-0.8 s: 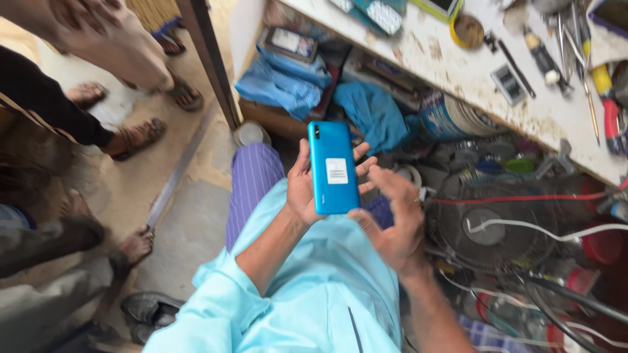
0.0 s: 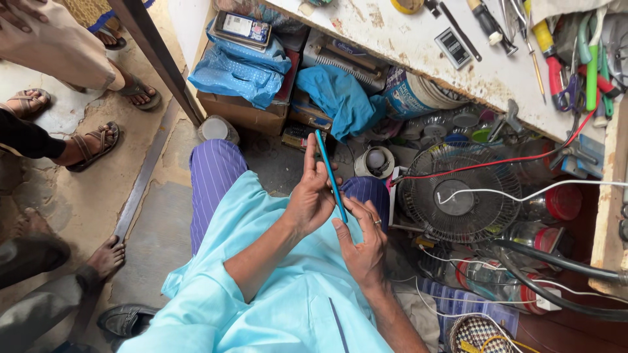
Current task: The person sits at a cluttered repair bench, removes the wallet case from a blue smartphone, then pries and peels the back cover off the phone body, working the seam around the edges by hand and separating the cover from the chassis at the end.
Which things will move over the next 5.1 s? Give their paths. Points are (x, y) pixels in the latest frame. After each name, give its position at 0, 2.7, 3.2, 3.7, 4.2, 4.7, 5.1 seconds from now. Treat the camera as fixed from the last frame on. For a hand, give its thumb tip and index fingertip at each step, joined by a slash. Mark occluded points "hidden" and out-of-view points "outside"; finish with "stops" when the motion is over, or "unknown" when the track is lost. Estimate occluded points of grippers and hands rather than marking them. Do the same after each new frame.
blue smartphone: (331, 176) (344, 158) (334, 95) (336, 90) (354, 66) (360, 37) (345, 35)
small metal SIM ejector pin: hidden hidden (368, 29) (367, 21) outside outside outside
left hand: (322, 167)/(310, 138) (349, 143)/(347, 107) (338, 70)/(324, 36) (341, 65)/(324, 28) (373, 42)/outside (383, 14)/outside (366, 18)/outside
right hand: (337, 220)/(347, 202) outside (366, 48)/(360, 43) (366, 44)/(360, 39) (403, 18)/(395, 14) (415, 2)/outside (395, 11)/(387, 10)

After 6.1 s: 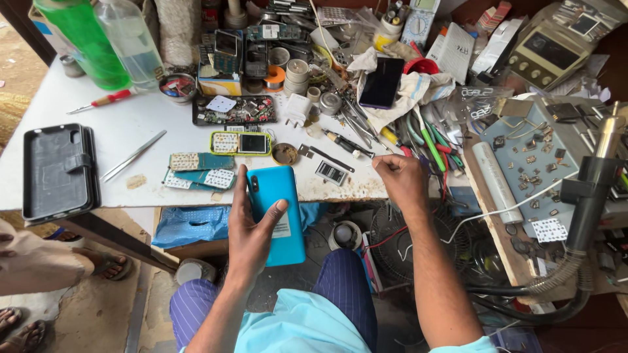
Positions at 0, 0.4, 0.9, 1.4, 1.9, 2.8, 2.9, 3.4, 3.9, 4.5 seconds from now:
blue smartphone: (276, 216) (268, 248) (261, 263) (260, 258) (266, 257) (256, 265) (255, 265) (250, 265) (246, 264) (235, 261)
yellow-green keypad phone: (241, 143) (241, 143) (240, 141) (245, 93) (218, 106) (203, 107) stops
stack of teal keypad circuit boards: (200, 171) (200, 171) (200, 171) (200, 171) (200, 171) (195, 175) (195, 173) (186, 173) (179, 166) (207, 97)
small metal SIM ejector pin: (374, 157) hidden hidden hidden hidden (353, 165) (353, 165) (353, 165) hidden hidden
left hand: (284, 203)/(242, 167) (277, 234)/(232, 194) (268, 247)/(224, 208) (265, 241)/(227, 205) (272, 241)/(237, 201) (260, 249)/(227, 208) (261, 248)/(227, 207) (255, 249)/(219, 209) (251, 246)/(214, 208) (241, 244)/(199, 208)
right hand: (376, 162)/(378, 160) (359, 150)/(362, 132) (258, 156)/(252, 119) (264, 110)/(274, 80) (235, 124)/(235, 90) (214, 182)/(194, 166) (211, 176)/(194, 157) (210, 184)/(203, 156) (215, 176)/(200, 148) (242, 112)/(231, 99)

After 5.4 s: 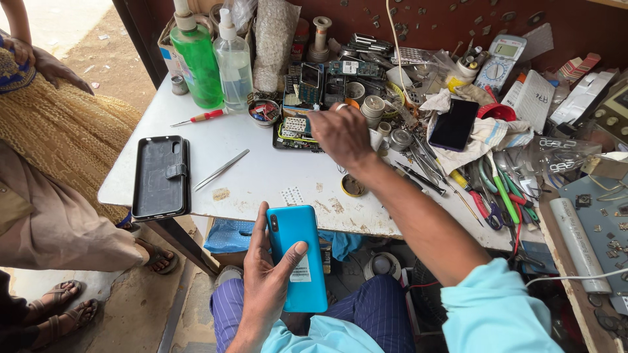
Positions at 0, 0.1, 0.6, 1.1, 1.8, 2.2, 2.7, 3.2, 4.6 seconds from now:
blue smartphone: (297, 259) (296, 258) (287, 251) (297, 212) (289, 185) (289, 186) stops
small silver-framed phone display: (397, 208) (397, 208) (397, 208) (398, 207) (330, 119) (312, 117) stops
flat black pry tool: (393, 193) (393, 193) (393, 193) (393, 193) (393, 193) (393, 193) (393, 193) (384, 182) (420, 190)
round tin of flux: (353, 185) (353, 185) (353, 185) (353, 185) (353, 185) (353, 185) (352, 170) (358, 166) (358, 166)
left hand: (303, 246)/(263, 202) (303, 246)/(262, 204) (293, 240)/(256, 201) (303, 201)/(268, 164) (292, 172)/(261, 142) (294, 174)/(263, 143) (294, 174)/(263, 144) (295, 174)/(265, 143) (298, 178)/(277, 147)
right hand: (317, 118)/(313, 116) (310, 120)/(305, 117) (385, 121)/(382, 108) (381, 217)/(387, 190) (343, 130)/(339, 119) (334, 116)/(331, 98) (344, 183)/(349, 152) (372, 186)/(371, 165) (424, 215)/(407, 190)

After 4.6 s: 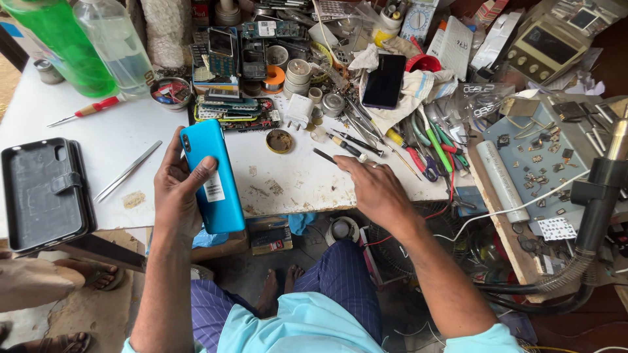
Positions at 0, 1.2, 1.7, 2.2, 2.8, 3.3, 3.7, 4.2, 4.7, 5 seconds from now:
blue smartphone: (212, 176) (224, 166) (212, 178) (201, 178) (184, 182) (214, 175) (233, 154) (255, 145) (224, 144) (209, 146)
flat black pry tool: (329, 158) (272, 143) hidden hidden hidden hidden hidden hidden (297, 184) (285, 193)
left hand: (213, 161)/(186, 128) (221, 150)/(189, 117) (222, 159)/(170, 123) (208, 157)/(157, 129) (188, 160)/(139, 135) (207, 156)/(187, 130) (222, 133)/(205, 117) (233, 135)/(243, 115) (215, 142)/(202, 128) (200, 146)/(184, 133)
right hand: (360, 178)/(339, 156) (269, 146)/(269, 136) (235, 135)/(237, 141) (230, 129)/(234, 139) (233, 137)/(235, 145) (238, 134)/(235, 131) (288, 187)/(281, 166) (299, 177)/(296, 168) (290, 172)/(279, 150) (269, 172)/(265, 155)

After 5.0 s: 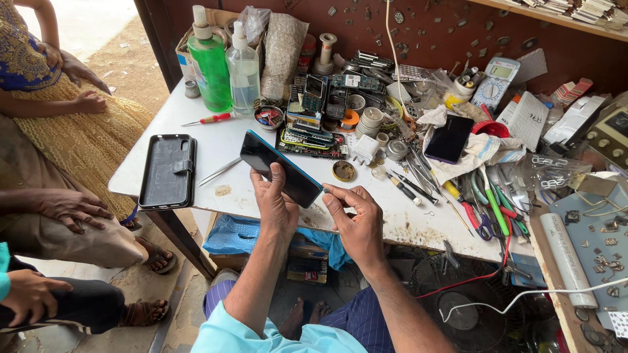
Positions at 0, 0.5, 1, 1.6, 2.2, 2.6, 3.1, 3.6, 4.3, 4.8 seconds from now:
left hand: (276, 166)/(265, 155) (272, 171)/(255, 157) (275, 175)/(246, 162) (283, 170)/(258, 152) (283, 170)/(258, 153) (289, 171)/(259, 154) (296, 174)/(260, 156) (274, 168)/(250, 154) (273, 170)/(247, 156) (279, 173)/(246, 162)

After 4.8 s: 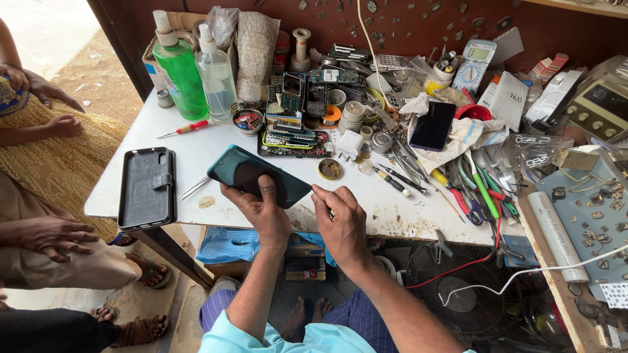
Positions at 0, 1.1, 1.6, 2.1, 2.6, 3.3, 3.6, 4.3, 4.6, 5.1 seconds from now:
blue smartphone: (259, 176) (264, 175) (266, 175) (268, 178) stops
flat black pry tool: (329, 210) (333, 209) (337, 212) (334, 212) (353, 213) (339, 217) (338, 215) (337, 213) (340, 212) hidden
left hand: (263, 177)/(228, 169) (262, 175)/(236, 160) (270, 178)/(242, 161) (277, 182)/(244, 168) (280, 176)/(250, 154) (280, 175)/(250, 155) (276, 177)/(244, 161) (277, 177)/(244, 159) (278, 177)/(245, 160) (281, 180)/(246, 164)
right hand: (312, 196)/(313, 183) (315, 203)/(314, 192) (320, 205)/(318, 193) (316, 203)/(318, 190) (336, 208)/(334, 195) (322, 208)/(321, 194) (317, 207)/(316, 190) stops

